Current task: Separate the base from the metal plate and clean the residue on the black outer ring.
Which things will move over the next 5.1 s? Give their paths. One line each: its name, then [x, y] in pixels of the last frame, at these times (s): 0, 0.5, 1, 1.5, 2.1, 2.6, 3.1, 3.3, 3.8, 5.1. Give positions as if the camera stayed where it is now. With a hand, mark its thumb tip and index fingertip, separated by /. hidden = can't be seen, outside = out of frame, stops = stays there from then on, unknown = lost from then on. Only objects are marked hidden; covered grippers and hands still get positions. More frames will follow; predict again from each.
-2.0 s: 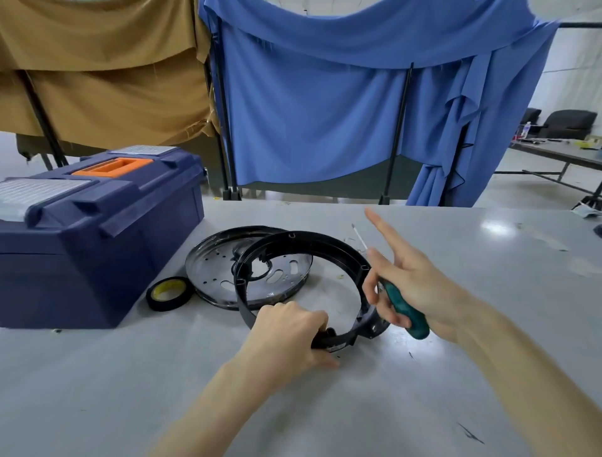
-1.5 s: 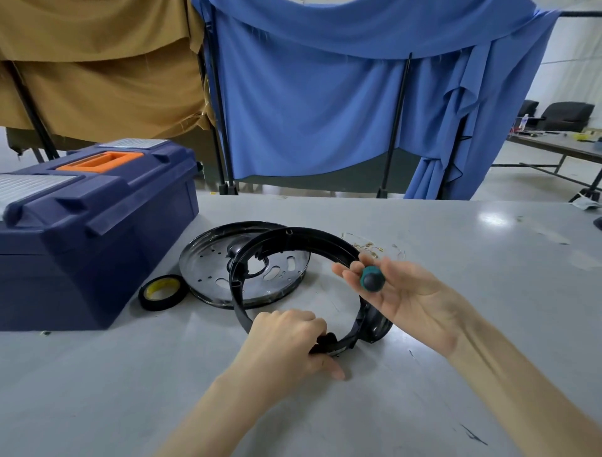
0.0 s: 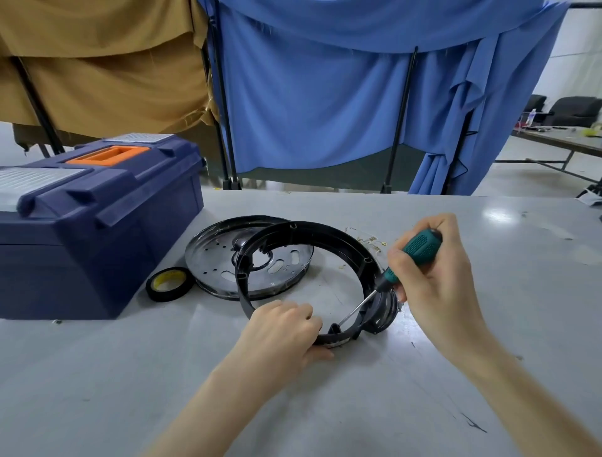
black plastic outer ring: [309, 282] [306, 282] [296, 279] [300, 277] [300, 283] [295, 282] [295, 280] [293, 277] [290, 278] [273, 259]
green-handled screwdriver: [391, 275] [381, 285] [369, 279] [368, 286] [384, 288] [391, 278] [379, 285] [378, 271] [367, 271] [435, 253]
left hand: [341, 341]/[310, 326] [318, 364]/[293, 349] [339, 317]/[299, 331] [357, 315]/[313, 335] [358, 317]/[315, 337] [353, 314]/[310, 333] [353, 313]/[310, 336] [352, 308]/[309, 330] [346, 310]/[308, 330] [336, 279]/[292, 308]
right hand: [390, 252]/[413, 243] [375, 261]/[399, 252] [357, 245]/[381, 247] [368, 233]/[381, 255] [385, 242]/[391, 265] [412, 224]/[414, 247] [384, 235]/[390, 257] [385, 217]/[390, 243] [368, 217]/[375, 241] [464, 217]/[469, 235]

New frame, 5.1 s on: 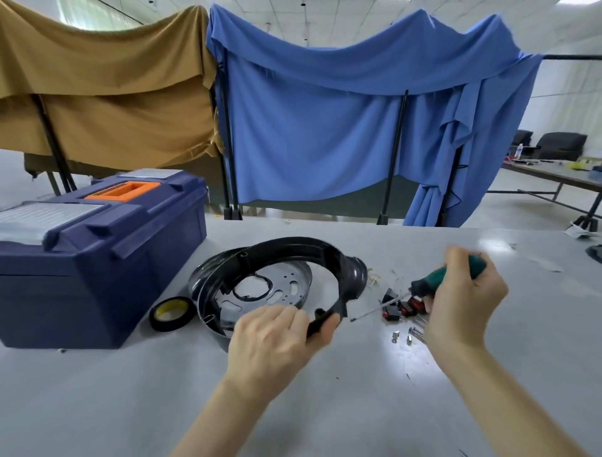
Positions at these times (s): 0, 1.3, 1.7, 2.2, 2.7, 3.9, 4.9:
black plastic outer ring: [275, 290] [305, 248] [305, 248] [294, 240] [326, 216] [303, 240] [303, 250]
green-handled screwdriver: [423, 286] [375, 263] [376, 261] [372, 259] [402, 284] [353, 302] [352, 319]
left hand: [332, 310]/[291, 338] [258, 215]/[258, 280] [260, 215]/[263, 276] [259, 209]/[255, 272] [320, 201]/[289, 264] [307, 214]/[280, 241] [320, 238]/[273, 276]
right hand: [448, 253]/[453, 270] [400, 241]/[414, 274] [405, 238]/[419, 273] [379, 277]/[376, 251] [387, 297]/[396, 311] [331, 293]/[368, 324] [347, 307]/[364, 327]

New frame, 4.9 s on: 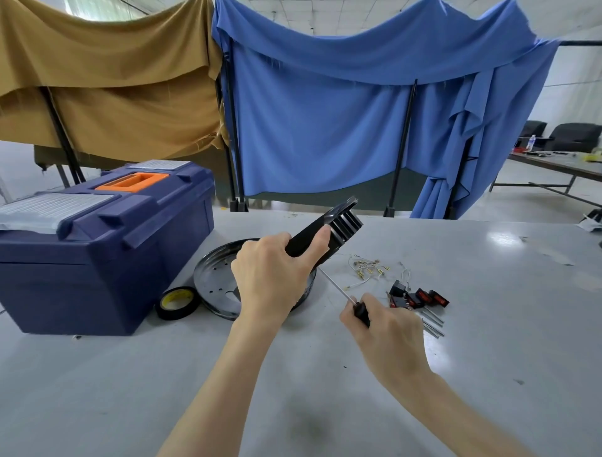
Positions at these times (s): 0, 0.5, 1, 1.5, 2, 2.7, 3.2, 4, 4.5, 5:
black plastic outer ring: [312, 241] [317, 250] [318, 248] [282, 217] [295, 230] [300, 232] [301, 232] [304, 232] [305, 233] [316, 236]
green-handled screwdriver: [360, 310] [360, 321] [364, 320] [357, 328] [351, 311] [347, 310] [347, 309] [349, 302] [341, 290] [332, 309]
left hand: [329, 230]/[282, 267] [329, 244]/[287, 278] [333, 247]/[290, 282] [285, 206]/[258, 248] [284, 216]/[274, 259] [287, 220]/[283, 259] [288, 219]/[282, 260] [310, 224]/[278, 268] [311, 228]/[275, 271] [321, 220]/[267, 263]
right hand: [355, 298]/[372, 318] [342, 319]/[378, 339] [350, 325]/[374, 335] [348, 339]/[365, 350] [326, 302]/[367, 328] [322, 303]/[364, 329] [322, 302]/[363, 330] [324, 292]/[361, 327] [315, 285]/[357, 312] [306, 294]/[339, 319]

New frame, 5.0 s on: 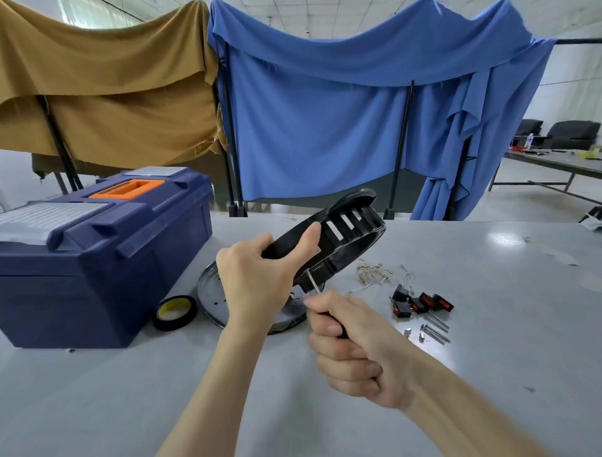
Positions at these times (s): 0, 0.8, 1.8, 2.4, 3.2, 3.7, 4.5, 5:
black plastic outer ring: [315, 243] [307, 242] [320, 254] [325, 232] [274, 255] [287, 290] [304, 303] [347, 334]
green-handled screwdriver: [333, 320] [332, 322] [423, 290] [435, 307] [455, 328] [479, 350] [469, 350] [498, 379]
left hand: [320, 227]/[264, 272] [323, 221]/[274, 262] [332, 164]/[321, 227] [364, 166]/[336, 214] [335, 248]/[296, 254] [345, 307]/[311, 317] [372, 330]/[335, 337] [417, 336]/[374, 309]
right hand: [305, 305]/[341, 331] [311, 309]/[341, 336] [348, 241]/[343, 264] [347, 204]/[323, 227] [383, 269]/[385, 292] [431, 322]/[449, 336] [422, 242]/[394, 305] [432, 332]/[434, 325]

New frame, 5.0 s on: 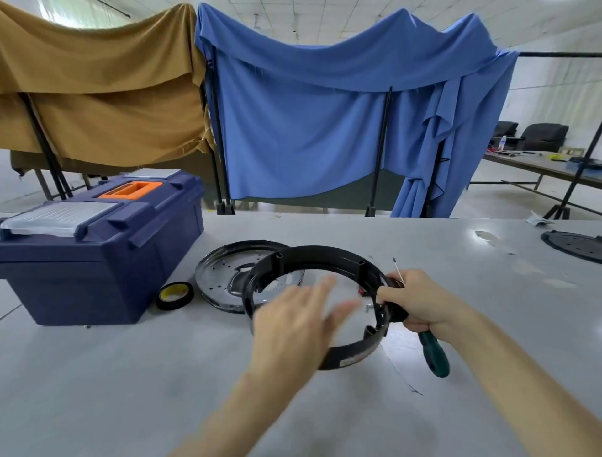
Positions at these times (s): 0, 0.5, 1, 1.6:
black plastic outer ring: [317, 305] [322, 359] [319, 352] [322, 349]
green-handled screwdriver: [423, 332] [435, 374] [443, 336] [420, 313]
left hand: [355, 294]/[332, 281] [254, 319]/[250, 320] [245, 307]/[242, 313] [245, 310]/[244, 317]
right hand: [380, 302]/[381, 296] [383, 342]/[381, 331] [401, 298]/[411, 306] [417, 310]/[415, 301]

